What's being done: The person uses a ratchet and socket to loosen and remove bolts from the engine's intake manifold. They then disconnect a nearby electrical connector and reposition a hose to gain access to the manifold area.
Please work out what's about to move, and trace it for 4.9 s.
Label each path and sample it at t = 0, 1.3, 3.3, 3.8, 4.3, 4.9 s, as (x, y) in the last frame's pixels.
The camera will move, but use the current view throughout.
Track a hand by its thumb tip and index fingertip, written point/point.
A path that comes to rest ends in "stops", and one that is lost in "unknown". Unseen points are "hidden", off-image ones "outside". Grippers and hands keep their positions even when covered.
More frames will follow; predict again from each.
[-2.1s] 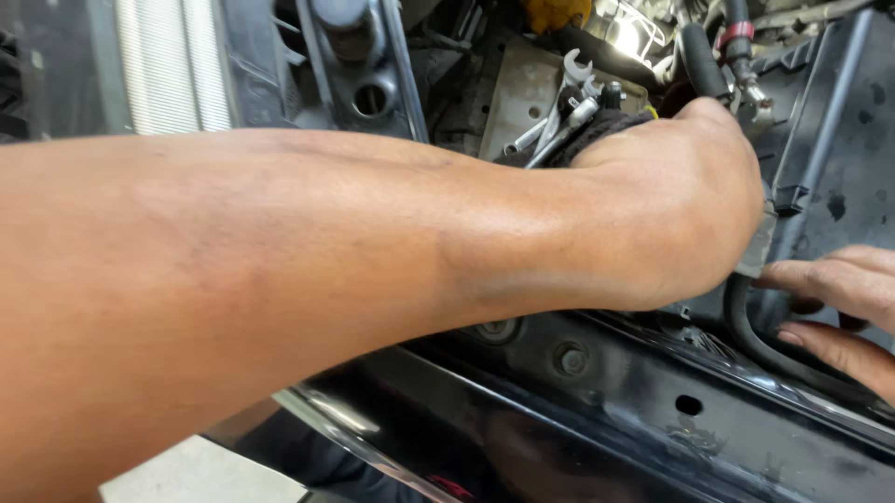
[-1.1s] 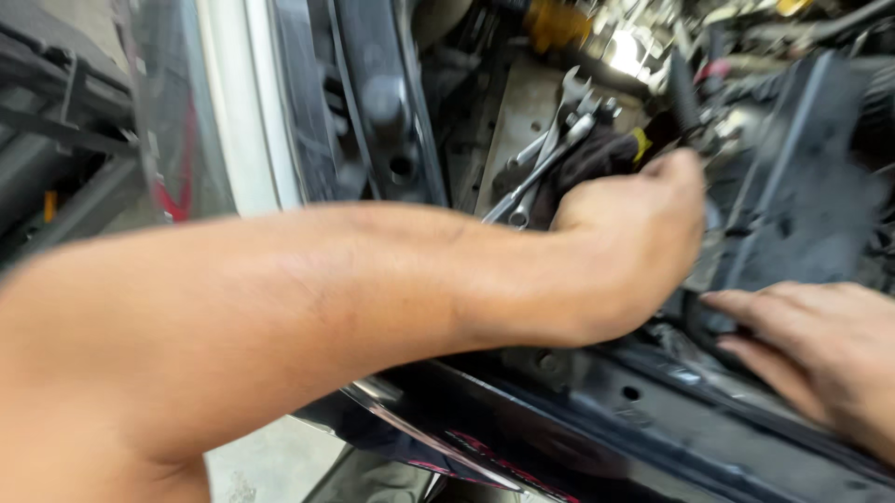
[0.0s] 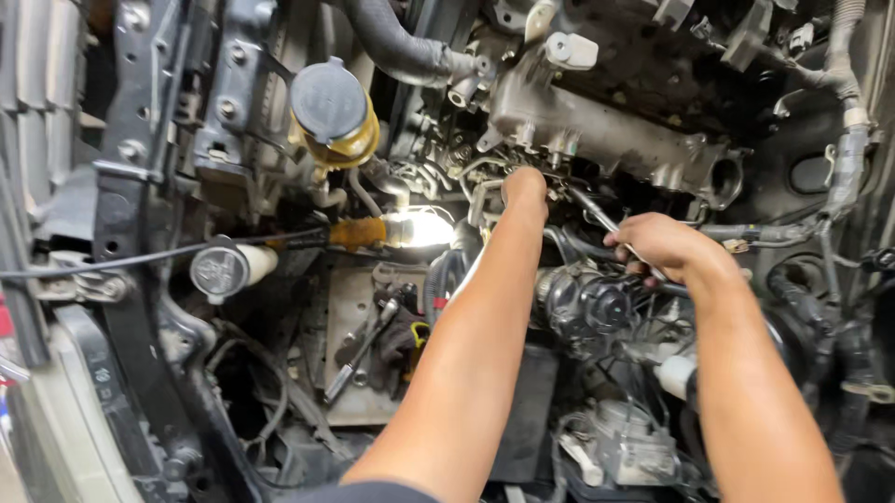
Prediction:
slim chrome socket wrench: (601, 218) (552, 219) (543, 208) (544, 212) stops
left hand: (534, 150)/(548, 163) (499, 131)/(537, 127) (526, 169)/(514, 144) (547, 173)/(538, 152) (491, 129)/(535, 122) (552, 171)/(538, 151)
right hand: (614, 240)/(611, 251) (544, 224)/(541, 228) (526, 208)/(525, 215) (532, 216)/(524, 214) (534, 212)/(527, 210) (546, 206)/(535, 207)

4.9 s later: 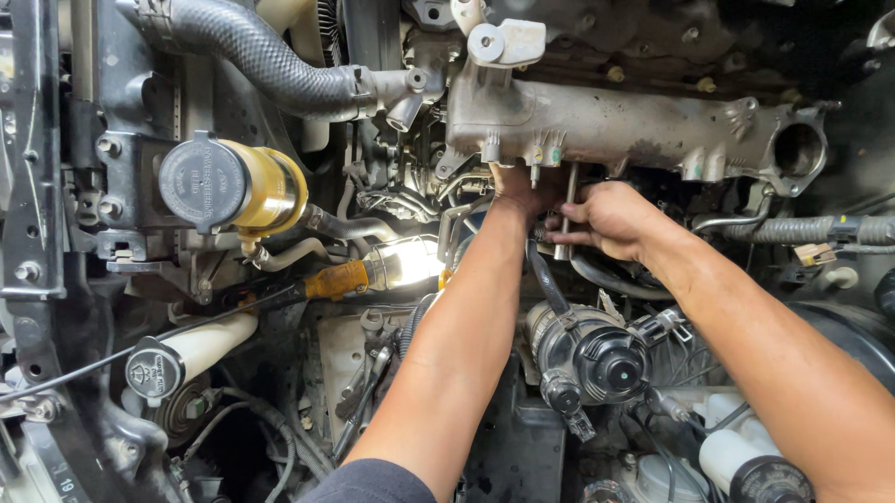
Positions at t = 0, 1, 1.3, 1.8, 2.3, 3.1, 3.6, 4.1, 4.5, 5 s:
left hand: (569, 159)/(551, 137) (560, 171)/(547, 140) (562, 167)/(544, 138) (557, 181)/(545, 159) (562, 165)/(549, 147) (548, 174)/(535, 159) (477, 128)/(523, 107) (532, 126)/(560, 127) (558, 172)/(546, 152) (559, 168)/(551, 177)
right hand: (561, 204)/(551, 205) (548, 177)/(542, 200) (542, 209)/(536, 218) (561, 200)/(547, 195) (555, 208)/(544, 201) (547, 179)/(533, 191) (549, 163)/(539, 181) (544, 210)/(530, 209) (555, 191)/(543, 199) (551, 189)/(540, 185)

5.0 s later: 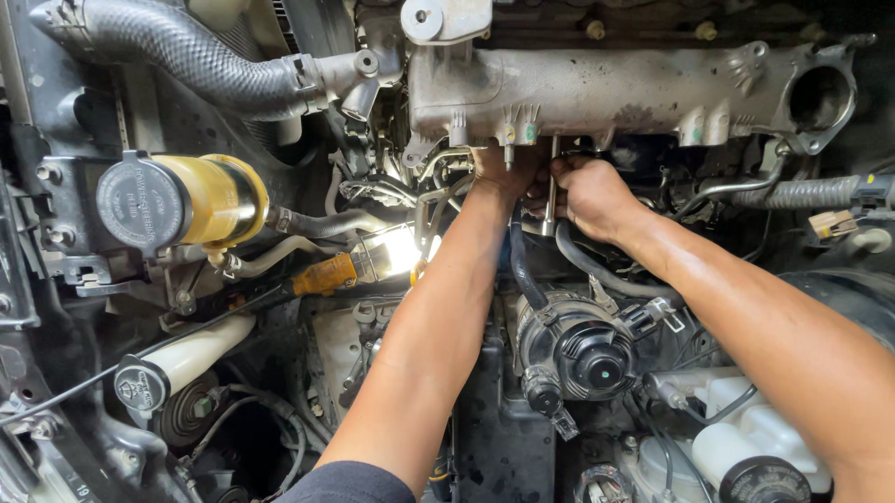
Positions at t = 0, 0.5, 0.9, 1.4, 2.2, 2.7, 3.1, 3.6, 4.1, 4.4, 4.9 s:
slim chrome socket wrench: (552, 189) (555, 191) (558, 192) (555, 192) (553, 191) (555, 188) (559, 187) (560, 157) (661, 182) (666, 175) hidden
left hand: (553, 133)/(547, 143) (483, 100)/(552, 118) (530, 94)/(571, 94) (550, 139)/(536, 133) (549, 116)/(557, 143) (550, 131)/(570, 114) (547, 128)/(559, 111) (557, 187)/(547, 174) (642, 199)/(626, 219) (591, 130)/(613, 149) (349, 309)/(341, 327)
right hand: (541, 161)/(530, 156) (557, 141)/(528, 147) (547, 140)/(533, 144) (550, 148)/(535, 146) (552, 127)/(537, 134) (548, 205)/(543, 202) (549, 190)/(557, 194) (570, 147)/(555, 174) (644, 163)/(633, 176) (671, 160)/(654, 168) (580, 114)/(560, 103)

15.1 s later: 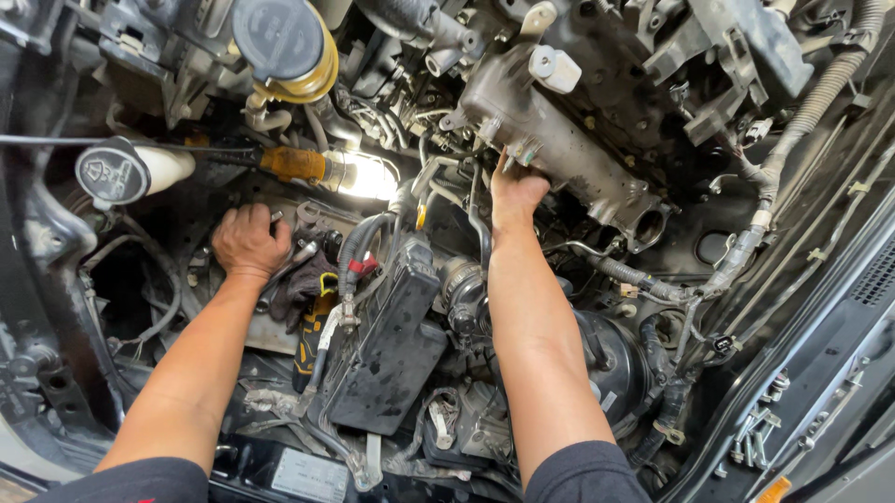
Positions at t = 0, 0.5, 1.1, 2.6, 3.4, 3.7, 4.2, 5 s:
slim chrome socket wrench: hidden hidden hidden hidden (581, 253) (632, 361) outside (616, 490)
metal ratchet handle: (273, 219) (266, 220) (257, 219) (267, 219) (311, 223) (622, 344) (634, 470) (585, 451)
left hand: (284, 214)/(266, 216) (278, 215)/(259, 217) (269, 213)/(252, 215) (277, 210)/(261, 211) (329, 222)/(323, 227) (635, 314)/(619, 324) (554, 160)/(570, 166) (589, 175)/(593, 171)
right hand: (550, 145)/(546, 123) (546, 163)/(537, 130) (548, 134)/(542, 111) (570, 193)/(566, 182) (587, 253)/(568, 260) (620, 370)/(595, 363) (660, 496)/(614, 499) (601, 487)/(587, 479)

